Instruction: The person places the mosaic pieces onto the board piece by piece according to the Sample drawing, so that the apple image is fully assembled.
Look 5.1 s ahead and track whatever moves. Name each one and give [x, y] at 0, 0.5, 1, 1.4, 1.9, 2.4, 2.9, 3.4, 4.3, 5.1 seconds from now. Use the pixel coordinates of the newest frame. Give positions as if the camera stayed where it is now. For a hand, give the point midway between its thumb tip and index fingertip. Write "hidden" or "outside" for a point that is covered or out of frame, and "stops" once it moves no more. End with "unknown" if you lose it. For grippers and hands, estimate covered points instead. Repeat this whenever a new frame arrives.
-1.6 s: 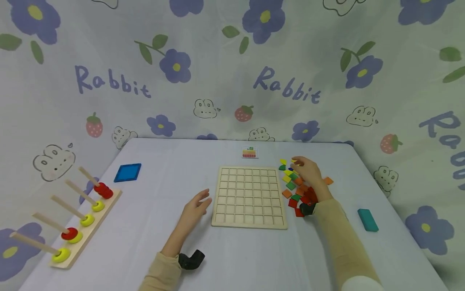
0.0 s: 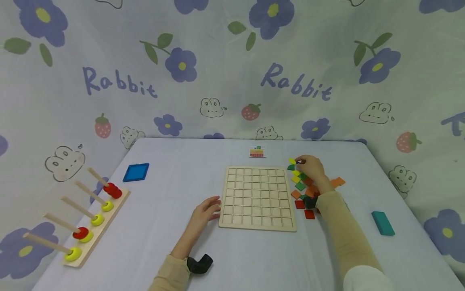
blue semicircle mosaic piece: [299, 162] [262, 161] [248, 171] [246, 175] stops
right hand: [293, 163] [258, 163] [243, 169] [241, 174] [242, 177] [241, 177] [247, 170] [274, 161] [286, 166] [285, 166]

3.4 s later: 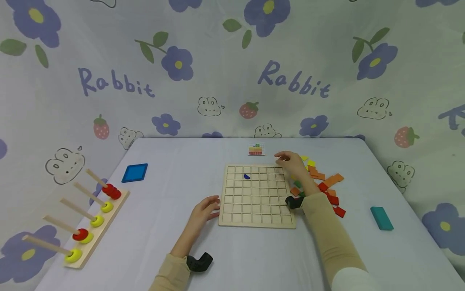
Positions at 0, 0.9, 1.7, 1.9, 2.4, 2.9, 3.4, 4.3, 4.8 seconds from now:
green quarter-circle mosaic piece: [290, 165] [291, 164] [291, 164] [292, 162] [277, 158] [253, 169] stops
right hand: [273, 159] [285, 164] [284, 164] [284, 164] [272, 157] [250, 164] [250, 165] [252, 166] [255, 162]

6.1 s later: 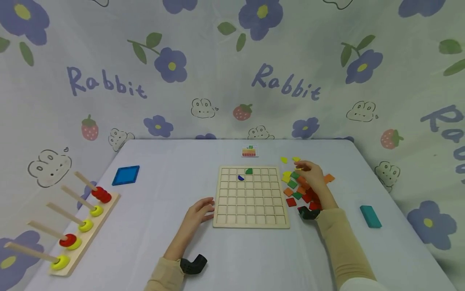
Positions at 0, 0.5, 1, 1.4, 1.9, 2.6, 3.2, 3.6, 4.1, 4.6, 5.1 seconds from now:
green square mosaic piece: [295, 175] [294, 174] [294, 175] [283, 167] [259, 162] [256, 170] stops
right hand: [292, 167] [291, 175] [290, 174] [279, 167] [255, 161] [250, 170] [251, 174] [252, 173] [256, 167] [278, 165] [289, 176]

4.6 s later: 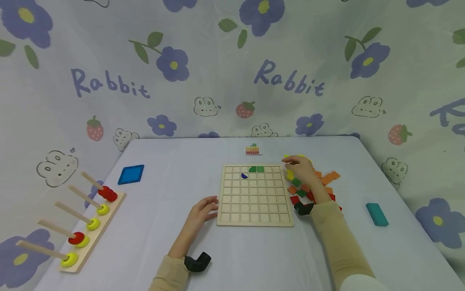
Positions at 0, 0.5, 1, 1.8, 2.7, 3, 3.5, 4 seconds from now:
green quarter-circle mosaic piece: [301, 193] [301, 193] [301, 193] [301, 193] [300, 190] [283, 171] [261, 173] [260, 175]
right hand: [281, 163] [293, 174] [291, 182] [291, 183] [292, 187] [276, 173] [258, 171] [256, 174]

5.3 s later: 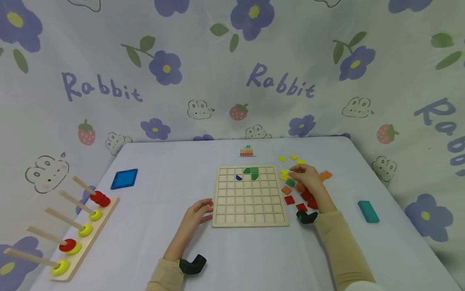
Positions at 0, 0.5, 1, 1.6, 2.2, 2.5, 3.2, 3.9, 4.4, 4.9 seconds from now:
green square mosaic piece: [291, 183] [291, 183] [291, 181] [263, 174] [248, 175] stops
right hand: [287, 173] [287, 179] [284, 181] [257, 174] [243, 176] [242, 175] [242, 177] [260, 169] [282, 171] [281, 173]

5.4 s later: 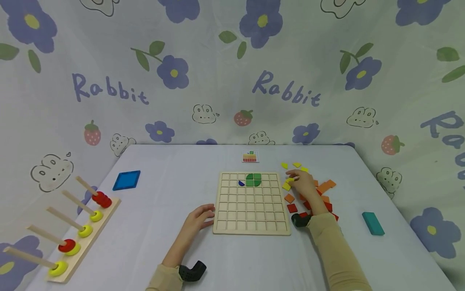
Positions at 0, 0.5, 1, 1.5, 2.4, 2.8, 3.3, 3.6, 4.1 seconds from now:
yellow mosaic piece: [289, 180] [281, 174] [246, 180] [225, 186] [224, 190] stops
right hand: [285, 179] [277, 172] [243, 177] [219, 185] [219, 189] [219, 183] [254, 174] [274, 176] [283, 184]

